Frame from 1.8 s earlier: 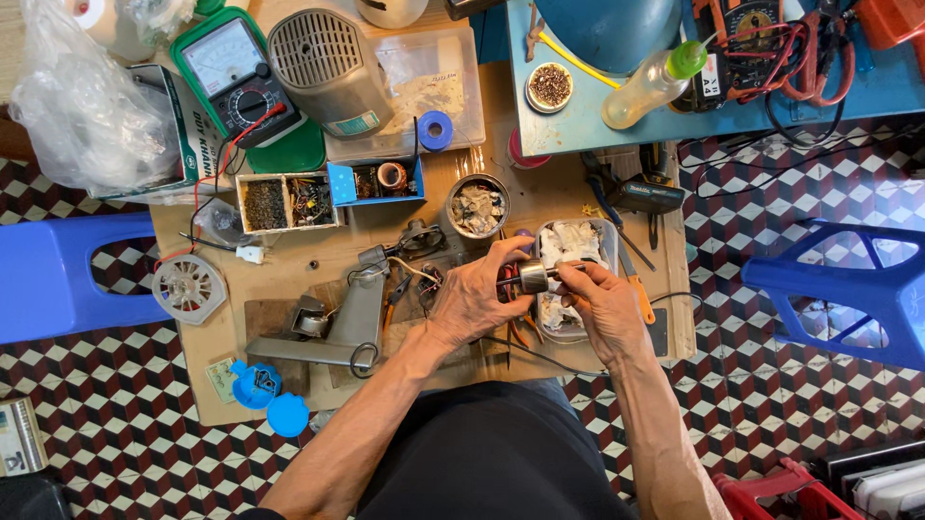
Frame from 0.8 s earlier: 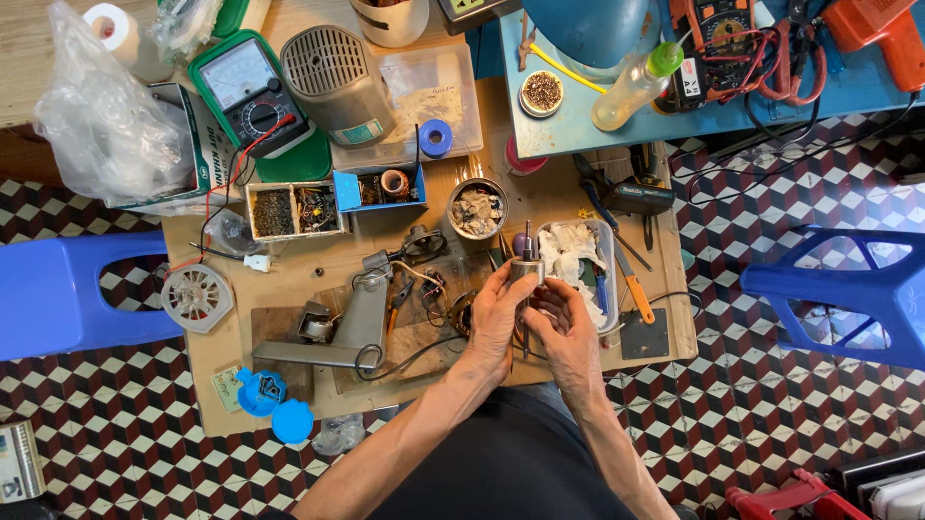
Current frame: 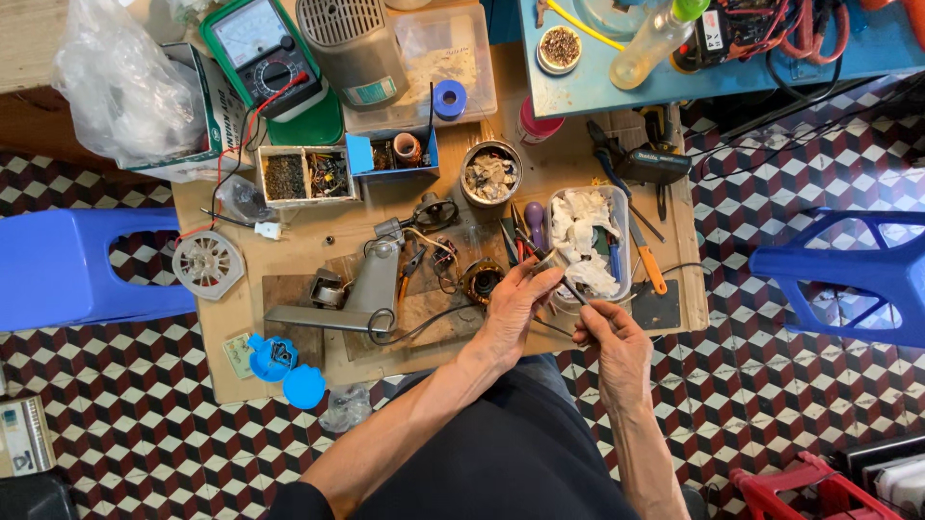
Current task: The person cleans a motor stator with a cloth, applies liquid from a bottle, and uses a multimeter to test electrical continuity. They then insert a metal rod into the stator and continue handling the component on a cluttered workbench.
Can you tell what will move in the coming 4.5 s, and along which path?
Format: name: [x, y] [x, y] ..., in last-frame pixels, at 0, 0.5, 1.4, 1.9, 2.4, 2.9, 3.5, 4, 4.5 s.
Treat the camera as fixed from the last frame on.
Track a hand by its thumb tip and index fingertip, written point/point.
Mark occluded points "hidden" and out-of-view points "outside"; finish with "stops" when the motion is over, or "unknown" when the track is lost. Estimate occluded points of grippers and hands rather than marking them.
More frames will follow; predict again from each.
silver motor rotor with steel shaft: [551, 267] [564, 286] [550, 293] [511, 286] [502, 283] [498, 284] [498, 280] stops
left hand: [553, 272]/[550, 259] [561, 292]/[558, 284] [521, 324]/[513, 304] [473, 300]/[469, 298] [468, 293]/[457, 283] [479, 287]/[477, 284] [494, 295]/[477, 279] [499, 294]/[476, 279] [499, 290]/[484, 271]
right hand: [591, 311]/[587, 303] [625, 319]/[618, 313] [622, 311]/[610, 309] [540, 287]/[537, 286] [524, 284]/[523, 282] [515, 290]/[519, 285] [515, 284]/[519, 280] [523, 277]/[529, 278] [523, 278]/[528, 274]

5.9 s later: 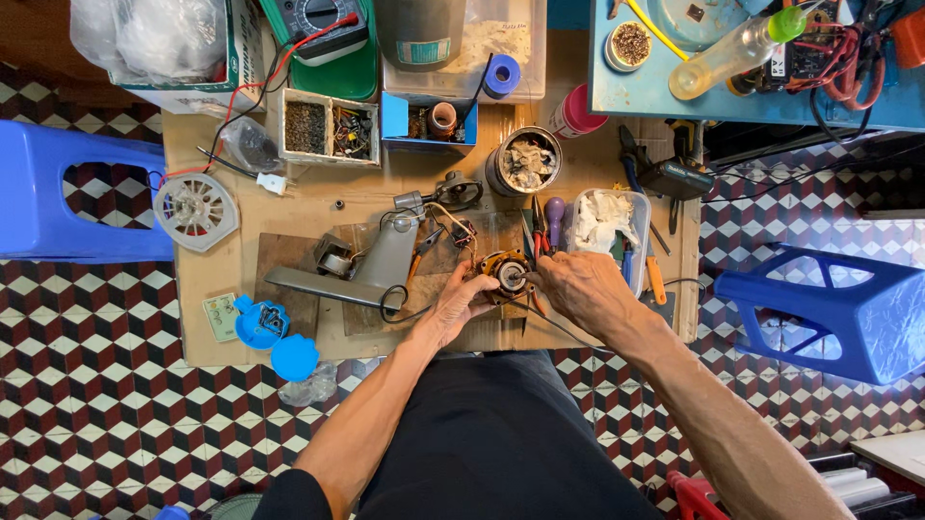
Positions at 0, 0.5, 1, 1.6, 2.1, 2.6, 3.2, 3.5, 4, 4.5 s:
motor stator with copper windings: [504, 274] [506, 277] [504, 276] [504, 272] [496, 278] [481, 270] [490, 272] [488, 276] stops
left hand: [493, 282]/[486, 261] [495, 281]/[490, 262] [505, 284]/[494, 262] [505, 281]/[493, 261] [509, 292]/[466, 242] [498, 281]/[445, 231] [446, 294]/[454, 282] [443, 275]/[467, 269] [459, 265]/[478, 270] [455, 266]/[482, 267]
right hand: [529, 280]/[553, 277] [535, 270]/[564, 304] [524, 282]/[552, 295] [526, 270]/[553, 290] [553, 293]/[556, 301] [499, 306]/[494, 247] [490, 300]/[492, 253] [487, 305]/[494, 258] [492, 310]/[504, 257] [491, 312]/[498, 256]

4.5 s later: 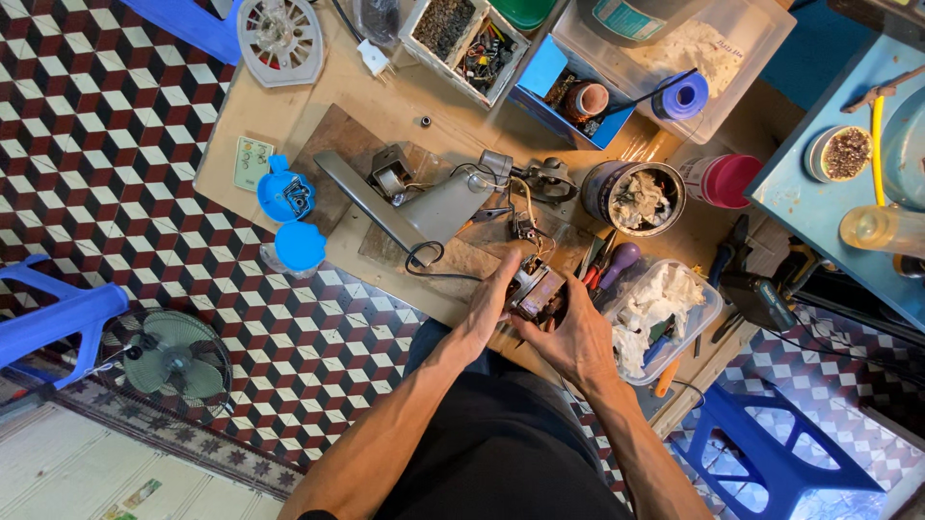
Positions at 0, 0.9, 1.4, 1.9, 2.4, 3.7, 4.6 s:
motor stator with copper windings: [538, 292] [538, 296] [533, 302] [536, 298] [540, 302] [537, 314] [540, 306]
left hand: [510, 258]/[528, 269] [506, 259]/[535, 263] [507, 279]/[529, 273] [500, 277]/[517, 261] [513, 288]/[516, 272] [504, 296]/[515, 280] [500, 287]/[516, 276]
right hand: [517, 323]/[555, 273] [518, 326]/[564, 273] [516, 332]/[562, 278] [525, 330]/[550, 279] [524, 335]/[551, 285] [534, 340]/[544, 305] [538, 337]/[552, 295]

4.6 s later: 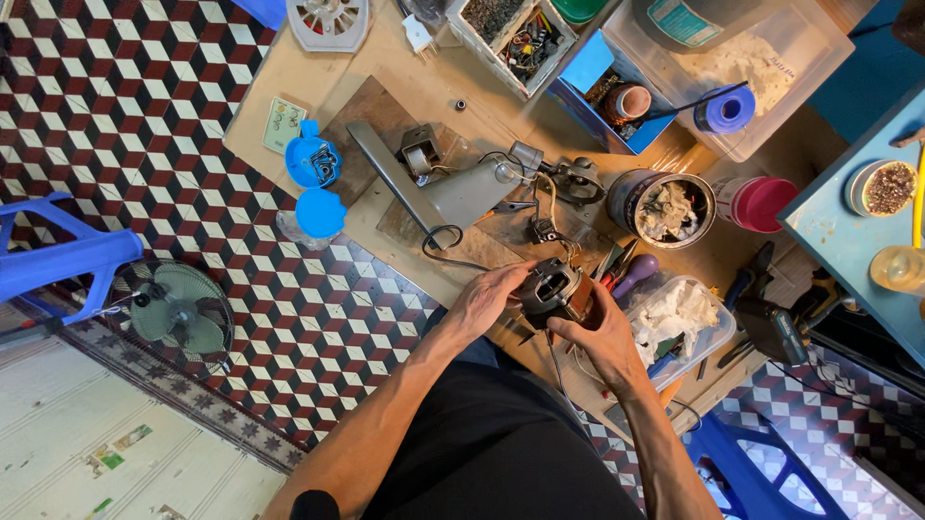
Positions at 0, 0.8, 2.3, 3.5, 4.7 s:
motor stator with copper windings: [558, 295] [551, 299] [555, 306] [556, 305] [548, 311]
left hand: [520, 269]/[536, 262] [539, 286]/[532, 266] [545, 294]/[540, 272] [548, 299]/[548, 275] [547, 300]/[553, 290]
right hand: [552, 324]/[571, 285] [533, 329]/[568, 278] [535, 335]/[578, 287] [531, 338]/[582, 289] [587, 371]/[601, 362]

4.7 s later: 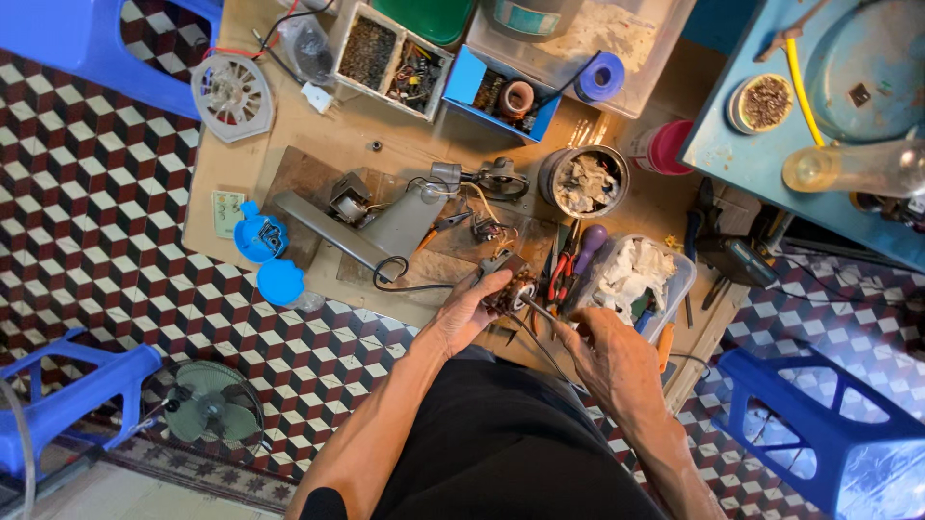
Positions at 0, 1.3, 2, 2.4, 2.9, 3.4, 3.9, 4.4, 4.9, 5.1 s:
silver motor rotor with steel shaft: [523, 295] [502, 300] [518, 296] [489, 321] [507, 313] [527, 307] [520, 298] [535, 273] [515, 257] [520, 261]
motor stator with copper windings: [509, 286] [496, 292] [511, 291] [473, 300] [499, 308] [515, 294] [515, 296] [529, 275] [513, 260] [517, 263]
left hand: [501, 275]/[510, 266] [479, 258]/[506, 272] [499, 256]/[521, 265] [469, 258]/[492, 266] [504, 273]/[517, 276] [511, 260]/[523, 265] [511, 259]/[530, 281] [513, 236]/[550, 260] [494, 227]/[538, 251] [491, 228]/[527, 246]
right hand: [554, 330]/[568, 317] [518, 322]/[534, 346] [552, 339]/[558, 341] [519, 370]/[530, 376] [552, 386]/[558, 383] [561, 343]/[544, 382] [557, 327]/[570, 348] [595, 310]/[618, 311] [552, 301]/[589, 238] [511, 313]/[557, 245]

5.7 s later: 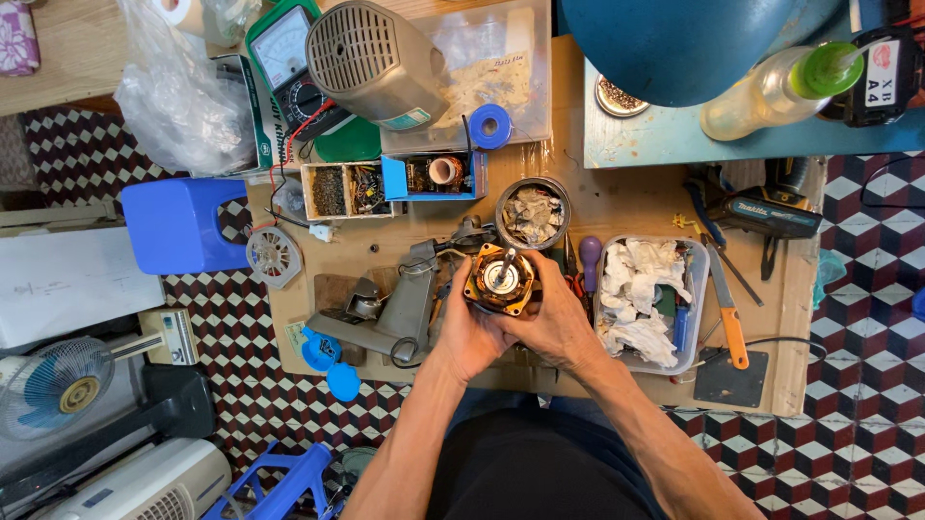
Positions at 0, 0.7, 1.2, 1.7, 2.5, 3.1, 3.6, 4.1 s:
silver motor rotor with steel shaft: [500, 277] [513, 278] [506, 295] [501, 294] [502, 290] [496, 270] [459, 280] [472, 306]
motor stator with copper windings: [500, 280] [512, 283] [506, 297] [499, 296] [500, 292] [496, 275] [461, 284] [472, 309]
left hand: [465, 260]/[516, 265] [473, 285]/[480, 266] [465, 299]/[479, 272] [459, 297]/[480, 277] [464, 298]/[488, 285] [457, 281]/[483, 266] [423, 293]/[451, 277] [437, 314]/[464, 304]
right hand: [498, 322]/[524, 249] [497, 320]/[539, 260] [493, 332]/[529, 266] [489, 332]/[526, 265] [652, 348]/[649, 311] [799, 359]/[802, 334] [657, 342]/[666, 324] [697, 231]/[711, 223]

